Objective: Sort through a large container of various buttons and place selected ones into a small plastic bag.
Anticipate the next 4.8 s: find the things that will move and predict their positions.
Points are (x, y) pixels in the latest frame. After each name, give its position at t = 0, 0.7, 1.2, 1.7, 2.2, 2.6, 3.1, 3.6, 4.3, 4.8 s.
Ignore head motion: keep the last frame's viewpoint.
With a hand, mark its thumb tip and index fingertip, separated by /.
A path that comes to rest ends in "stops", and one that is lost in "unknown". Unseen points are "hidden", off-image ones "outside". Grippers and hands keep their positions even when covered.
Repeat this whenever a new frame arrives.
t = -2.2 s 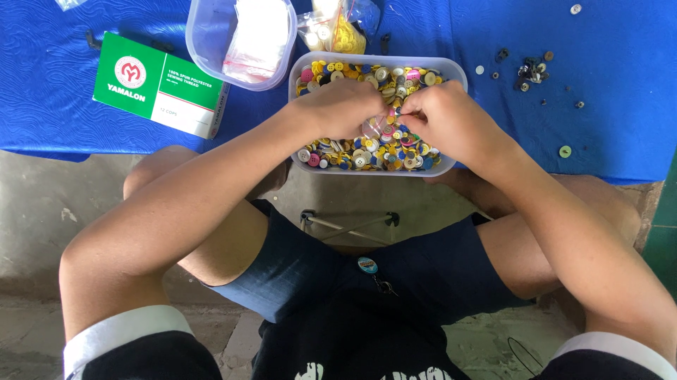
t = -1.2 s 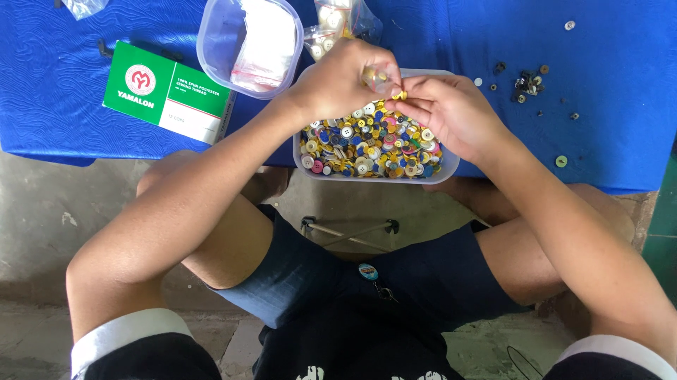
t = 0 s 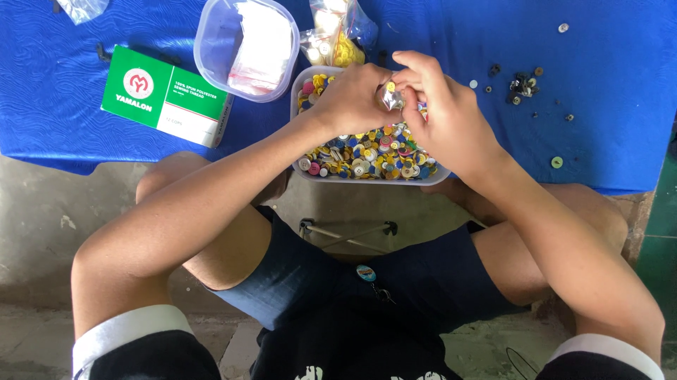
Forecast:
small clear plastic bag: (390, 98) (375, 61) (359, 113) (363, 117) (356, 120) (352, 118) (354, 118) (356, 105) (359, 98) (361, 98)
left hand: (403, 111)/(388, 110) (398, 65)/(379, 75) (356, 129)/(358, 121) (350, 113)/(342, 122) (352, 140)/(357, 127) (342, 124)/(339, 121) (341, 120)/(340, 123) (359, 116)/(368, 114) (364, 114)/(365, 109) (365, 115)/(370, 110)
right hand: (403, 93)/(399, 59) (372, 154)/(379, 158) (371, 155)/(377, 157) (384, 132)/(379, 126) (373, 130)/(376, 128) (371, 133)/(371, 128) (377, 125)/(380, 127) (369, 160)/(373, 162) (373, 143)/(365, 139) (364, 149)/(369, 161)

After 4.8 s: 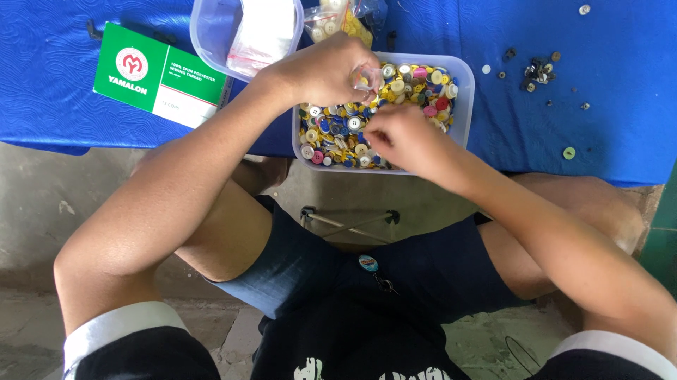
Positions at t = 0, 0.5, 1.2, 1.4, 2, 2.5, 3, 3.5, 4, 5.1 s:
small clear plastic bag: (367, 80) (371, 76) (386, 79) (392, 88) (391, 79) (353, 101) (376, 87) (362, 78) (360, 83) (364, 71)
pinch of yellow buttons: hidden (391, 96) (418, 66) (407, 75) hidden hidden hidden hidden hidden hidden
left hand: (370, 98)/(376, 93) (390, 99)/(391, 90) (402, 111)/(388, 97) (411, 114)/(400, 103) (414, 99)/(383, 100) (336, 111)/(331, 123) (387, 90)/(357, 110) (375, 80)/(343, 97) (372, 88)/(341, 100) (373, 74)/(352, 82)
right hand: (369, 135)/(374, 147) (394, 92)/(380, 89) (427, 64)/(400, 58) (424, 79)/(395, 61) (417, 66)/(411, 60) (421, 136)/(416, 130) (396, 112)/(406, 128) (430, 96)/(416, 80) (399, 125)/(391, 137) (368, 130)/(357, 126)

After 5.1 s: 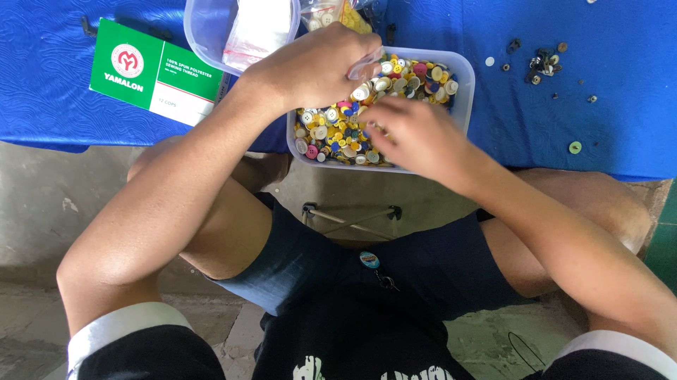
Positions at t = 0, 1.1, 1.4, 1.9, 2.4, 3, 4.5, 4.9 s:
small clear plastic bag: (366, 66) (374, 74) (374, 69) (374, 63) (382, 82) (380, 67) (362, 102) (363, 107)
left hand: (375, 70)/(353, 79) (388, 87)/(373, 85) (395, 81)/(374, 81) (392, 76)/(371, 78) (394, 95)/(378, 89) (398, 76)/(379, 76) (360, 107)/(337, 115) (357, 123)/(342, 123)
right hand: (370, 127)/(359, 123) (398, 84)/(389, 65) (395, 83)/(391, 62) (405, 76)/(397, 60) (402, 77)/(391, 66) (415, 84)/(402, 73) (377, 127)/(378, 110) (380, 123)/(379, 116)

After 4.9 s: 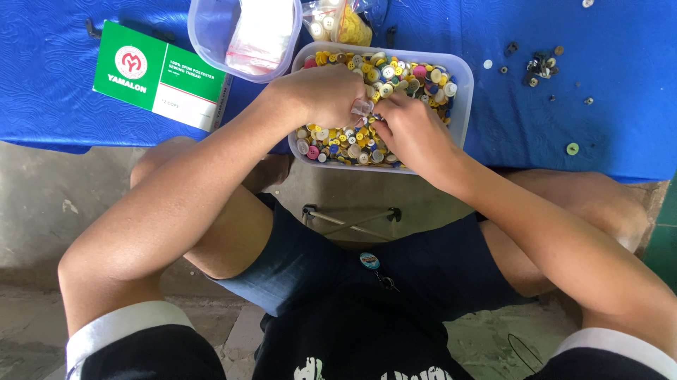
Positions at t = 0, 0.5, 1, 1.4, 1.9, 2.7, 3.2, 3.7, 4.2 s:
small clear plastic bag: (362, 108) (363, 114) (368, 118) (369, 116) (369, 113) (364, 98) (380, 80) (391, 72) (390, 37)
pinch of yellow buttons: hidden hidden hidden hidden hidden hidden (395, 82) (415, 69) (444, 13)
left hand: (357, 123)/(341, 123) (344, 114)/(352, 126) (351, 105)/(362, 115) (360, 105)/(361, 115) (358, 108)/(360, 112) (355, 97)/(359, 103) (378, 85)/(389, 80) (386, 74)/(413, 66) (418, 55)/(401, 39)
right hand: (379, 123)/(378, 117) (388, 127)/(387, 118) (395, 125)/(405, 114) (396, 119)/(397, 113) (380, 124)/(369, 116) (375, 121)/(366, 120) (395, 93)/(385, 83) (413, 74)/(410, 73) (449, 14)/outside

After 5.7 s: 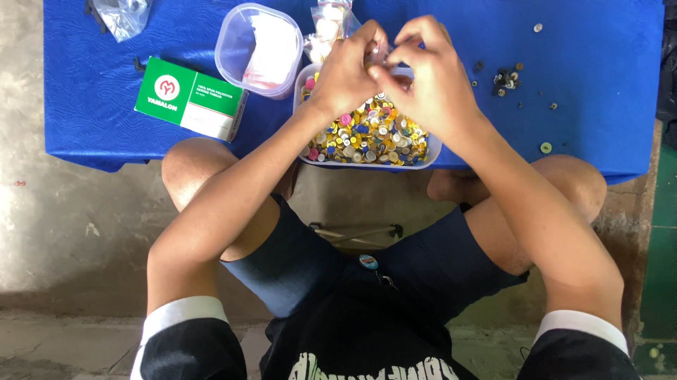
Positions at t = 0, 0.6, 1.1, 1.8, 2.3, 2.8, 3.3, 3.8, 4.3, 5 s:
small clear plastic bag: (377, 55) (347, 69) (331, 80) (350, 92) (366, 105) (351, 110) (352, 100) (355, 101) (354, 90) (351, 78)
left hand: (393, 74)/(380, 57) (343, 89)/(337, 82) (323, 94)/(329, 83) (347, 109)/(339, 107) (361, 121)/(366, 105) (349, 126)/(345, 108) (354, 113)/(346, 96) (347, 112)/(357, 92) (363, 103)/(352, 102) (367, 92)/(363, 91)
right hand: (376, 67)/(392, 64) (405, 99)/(407, 114) (349, 125)/(345, 117) (381, 106)/(376, 109) (389, 109)/(390, 123) (367, 115)/(360, 113) (360, 114)/(357, 112) (366, 113)/(359, 108) (363, 107)/(362, 98) (363, 98)/(364, 90)

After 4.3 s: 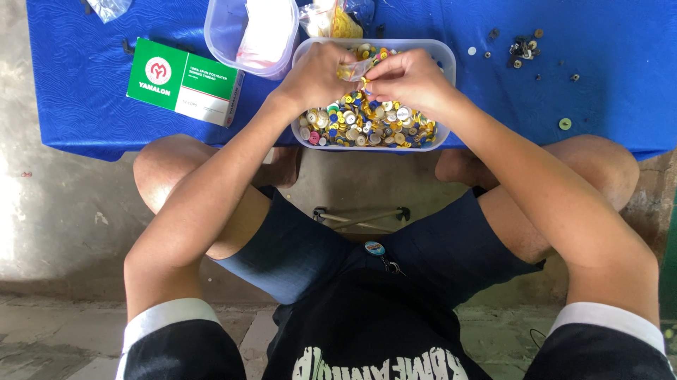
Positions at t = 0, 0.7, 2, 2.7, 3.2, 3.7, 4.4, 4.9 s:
small clear plastic bag: (354, 71) (350, 58) (350, 48) (345, 43) (350, 52) (352, 56) stops
pinch of yellow buttons: (364, 81) (368, 73) (377, 61) (377, 66) (384, 78) (384, 70) (381, 58) (382, 55)
left hand: (364, 85)/(352, 85) (368, 73)/(364, 71) (369, 63)/(366, 65) (370, 54)/(367, 56) (371, 63)/(366, 62) (373, 68)/(367, 66) (378, 63)/(374, 59) (379, 66)/(378, 60)
right hand: (364, 89)/(363, 79) (363, 79)/(365, 70) (372, 71)/(379, 58) (377, 80)/(374, 67) (395, 83)/(383, 79) (385, 85)/(381, 68) (382, 70)/(382, 53) (376, 67)/(388, 52)

